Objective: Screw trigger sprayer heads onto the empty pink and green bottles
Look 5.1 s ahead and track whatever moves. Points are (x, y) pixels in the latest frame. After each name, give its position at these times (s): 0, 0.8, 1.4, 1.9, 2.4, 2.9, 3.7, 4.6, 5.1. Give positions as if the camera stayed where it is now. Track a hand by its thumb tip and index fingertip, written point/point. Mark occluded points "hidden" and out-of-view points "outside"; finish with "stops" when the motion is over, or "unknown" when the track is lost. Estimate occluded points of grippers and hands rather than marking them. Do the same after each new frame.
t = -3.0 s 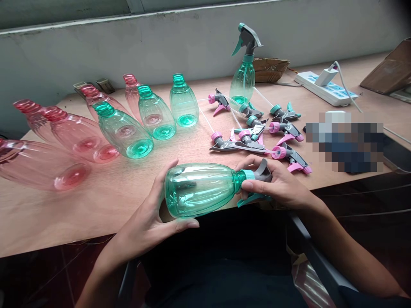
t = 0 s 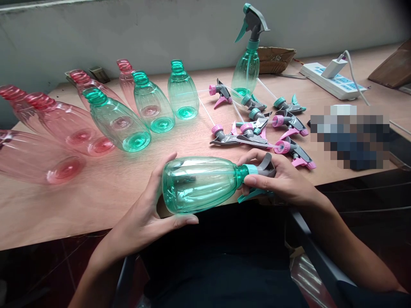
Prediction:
left hand: (195, 215)/(179, 154) (195, 217)/(180, 153) (194, 216)/(179, 152) (198, 216)/(178, 149) (194, 218)/(178, 152) (194, 212)/(174, 148) (194, 218)/(176, 150) (193, 215)/(169, 149) (192, 212)/(173, 149)
right hand: (241, 182)/(239, 170) (241, 185)/(241, 170) (242, 186)/(242, 171) (241, 183)/(241, 170) (241, 183)/(240, 171) (241, 184)/(240, 171) (240, 187)/(242, 175) (239, 190)/(242, 177) (239, 187)/(241, 178)

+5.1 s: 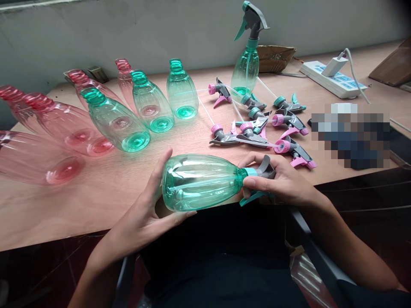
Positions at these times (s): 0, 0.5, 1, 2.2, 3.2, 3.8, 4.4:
left hand: (192, 212)/(172, 149) (192, 211)/(173, 151) (193, 216)/(172, 152) (193, 213)/(176, 154) stops

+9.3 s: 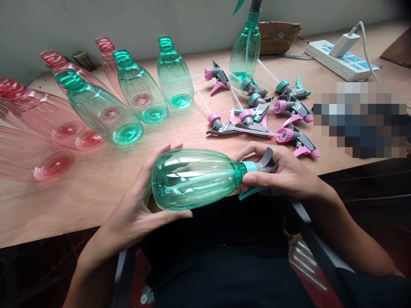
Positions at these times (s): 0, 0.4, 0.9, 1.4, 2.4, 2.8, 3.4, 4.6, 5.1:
green spray bottle with teal and grey trigger head: (204, 178) (205, 177) (204, 184) (206, 184) (159, 166) (160, 164) (243, 39) hidden (258, 61)
left hand: (189, 213)/(171, 146) (191, 234)/(164, 142) (190, 224)/(176, 156) (195, 221)/(177, 154) (166, 189)/(133, 150) (171, 185)/(147, 150) (172, 189)/(176, 163) (173, 191)/(175, 168) (170, 187)/(167, 161)
right hand: (239, 186)/(236, 167) (239, 185)/(235, 168) (244, 169)/(235, 172) (242, 155)/(234, 166) (272, 126)/(230, 150) (231, 160)/(220, 163) (216, 90)/(221, 59) unknown

